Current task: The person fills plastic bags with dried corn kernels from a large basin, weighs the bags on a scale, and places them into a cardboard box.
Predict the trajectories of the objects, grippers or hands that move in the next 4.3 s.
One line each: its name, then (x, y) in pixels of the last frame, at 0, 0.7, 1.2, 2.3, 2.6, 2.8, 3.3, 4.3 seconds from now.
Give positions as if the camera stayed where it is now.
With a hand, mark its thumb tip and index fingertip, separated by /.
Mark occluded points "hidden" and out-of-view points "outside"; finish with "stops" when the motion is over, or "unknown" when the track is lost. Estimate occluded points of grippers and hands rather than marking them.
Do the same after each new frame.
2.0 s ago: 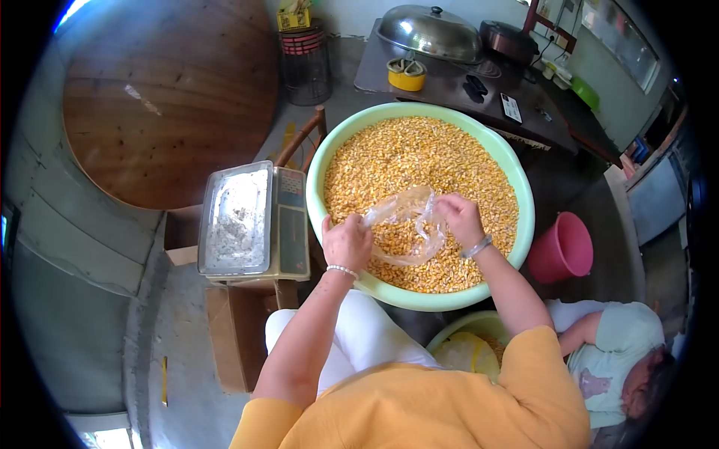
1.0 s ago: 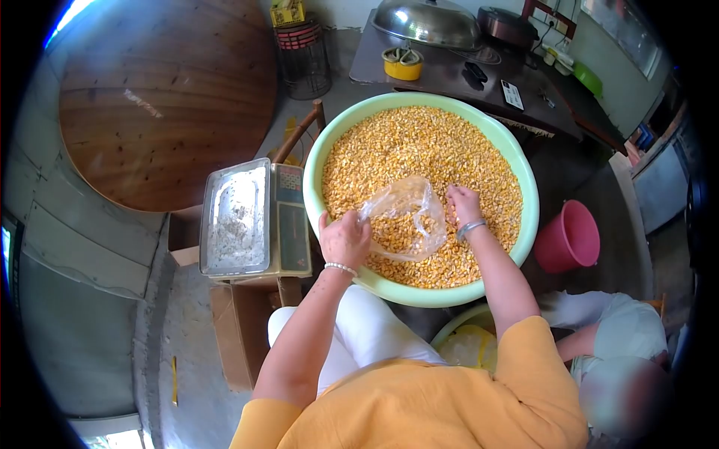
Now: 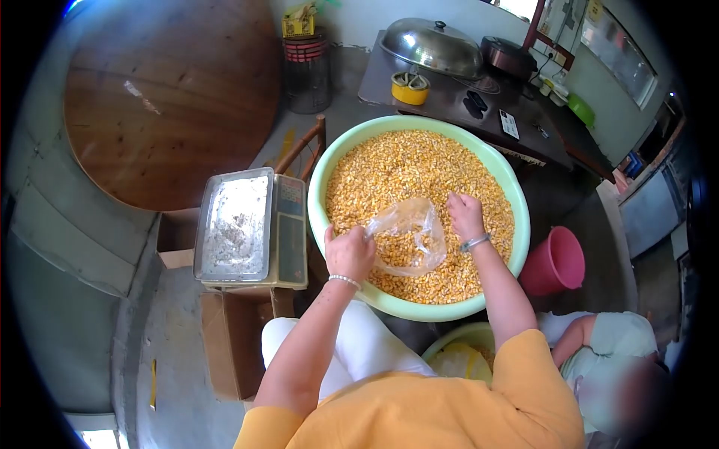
right hand: (449, 196)/(447, 205) (414, 231)/(412, 230) (440, 247)/(431, 250) (446, 215)/(447, 224) (462, 209)/(461, 216) (465, 207)/(462, 216) (436, 209)/(436, 218) (450, 224)/(451, 219)

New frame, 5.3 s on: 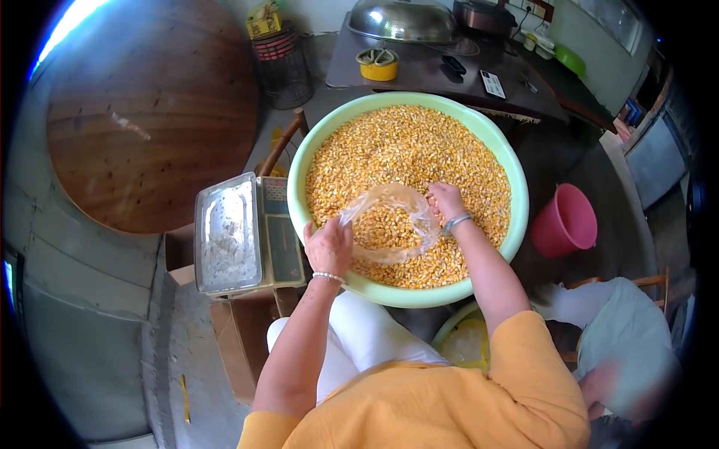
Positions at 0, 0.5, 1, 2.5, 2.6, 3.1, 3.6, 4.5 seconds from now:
clear plastic bag: (389, 224) (380, 226) (367, 228) (388, 222) stops
left hand: (347, 224)/(341, 227) (341, 225)/(337, 225) (339, 225)/(334, 224) (345, 227)/(336, 221) (346, 229)/(336, 217) (382, 264)/(384, 246) (383, 268)/(387, 264) (382, 254)/(357, 224)
right hand: (429, 185)/(429, 197) (443, 171)/(440, 183) (350, 207)/(348, 208) (446, 184)/(442, 194) (454, 180)/(449, 189) (452, 178)/(450, 192) (437, 175)/(437, 194) (393, 187)/(386, 185)

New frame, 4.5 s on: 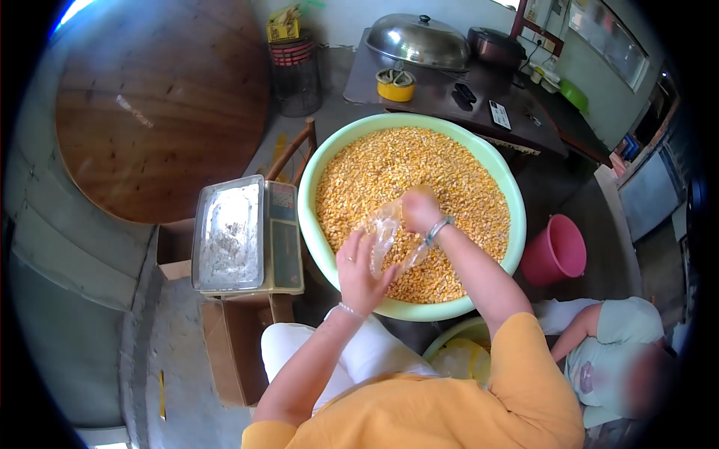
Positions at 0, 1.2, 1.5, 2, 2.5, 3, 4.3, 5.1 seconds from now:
left hand: (393, 266)/(374, 235) (349, 228)/(350, 226) (351, 231)/(350, 225) (353, 231)/(347, 225) (347, 230)/(342, 225) (351, 229)/(346, 225) (359, 231)/(352, 228) (360, 230)/(354, 228)
right hand: (403, 204)/(396, 202) (448, 185)/(442, 186) (426, 222)/(431, 218) (434, 207)/(436, 218) (357, 225)/(361, 231) (419, 218)/(405, 214) (440, 214)/(430, 213) (424, 220)/(429, 226)

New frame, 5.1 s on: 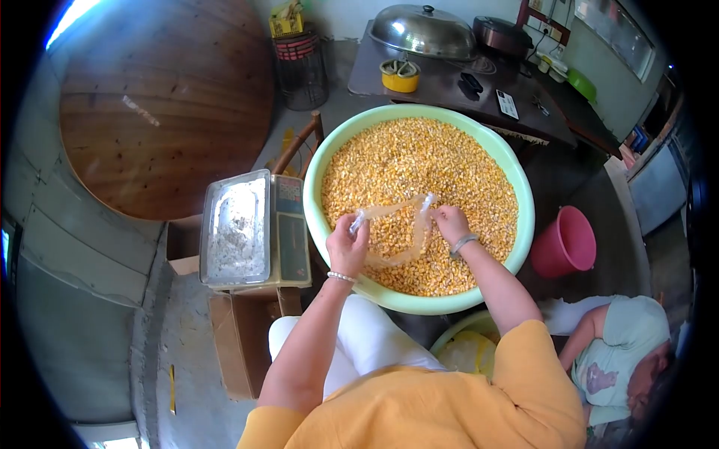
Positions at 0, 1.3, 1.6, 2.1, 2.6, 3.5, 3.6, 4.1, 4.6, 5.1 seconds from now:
right hand: (430, 212)/(436, 218) (395, 214)/(392, 214) (420, 256)/(413, 260) (457, 199)/(458, 190) (433, 221)/(434, 228) (456, 170)/(453, 188) (424, 180)/(424, 197) (397, 203)/(391, 201) (432, 206)/(426, 211) (428, 207)/(434, 219)

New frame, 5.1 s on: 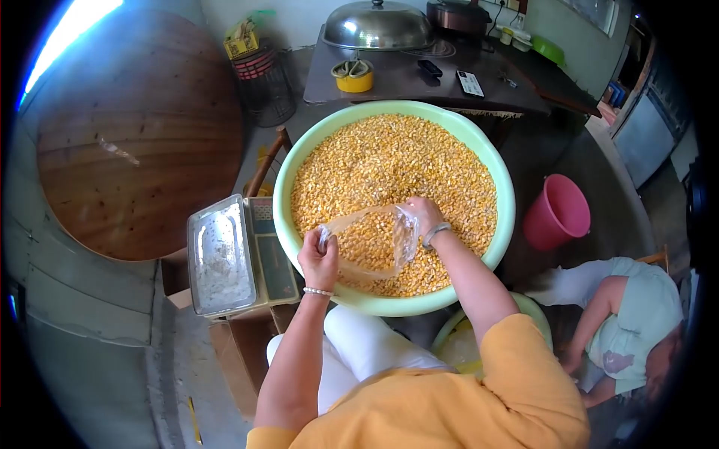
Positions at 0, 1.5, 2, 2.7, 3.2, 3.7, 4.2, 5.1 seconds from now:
right hand: (397, 206)/(406, 216) (400, 206)/(404, 194) (399, 212)/(406, 213) (410, 178)/(409, 188) (350, 236)/(352, 229) (423, 214)/(423, 206) (411, 208)/(415, 213) (395, 197)/(393, 202)

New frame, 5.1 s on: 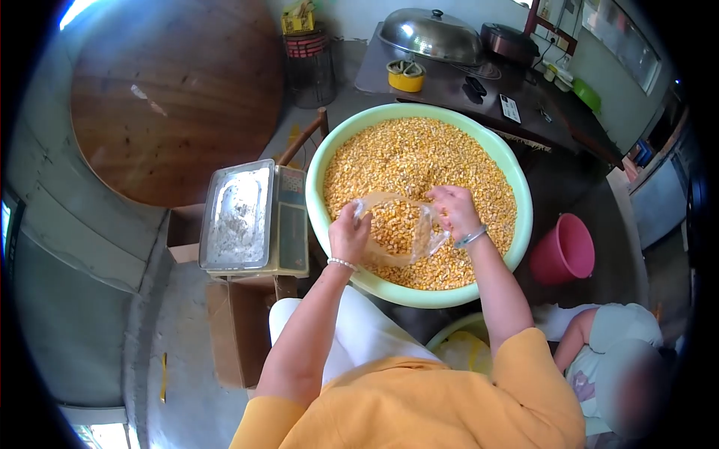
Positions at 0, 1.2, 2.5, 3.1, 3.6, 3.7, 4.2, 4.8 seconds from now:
clear plastic bag: (401, 229) (395, 231) (399, 229) (393, 232) (385, 235) (384, 236) (384, 232) (379, 210)
left hand: (367, 215)/(358, 206) (362, 214)/(356, 215) (347, 231)/(339, 227) (360, 227)/(353, 223) (345, 220)/(345, 221) (344, 220)/(346, 222) (354, 222)/(344, 219) (346, 198)/(346, 199)
right hand: (431, 191)/(427, 196) (435, 202)/(436, 212) (456, 210)/(446, 214) (430, 219)/(437, 225) (378, 206)/(380, 218) (355, 221)/(356, 229) (406, 207)/(408, 179) (404, 153)/(398, 163)

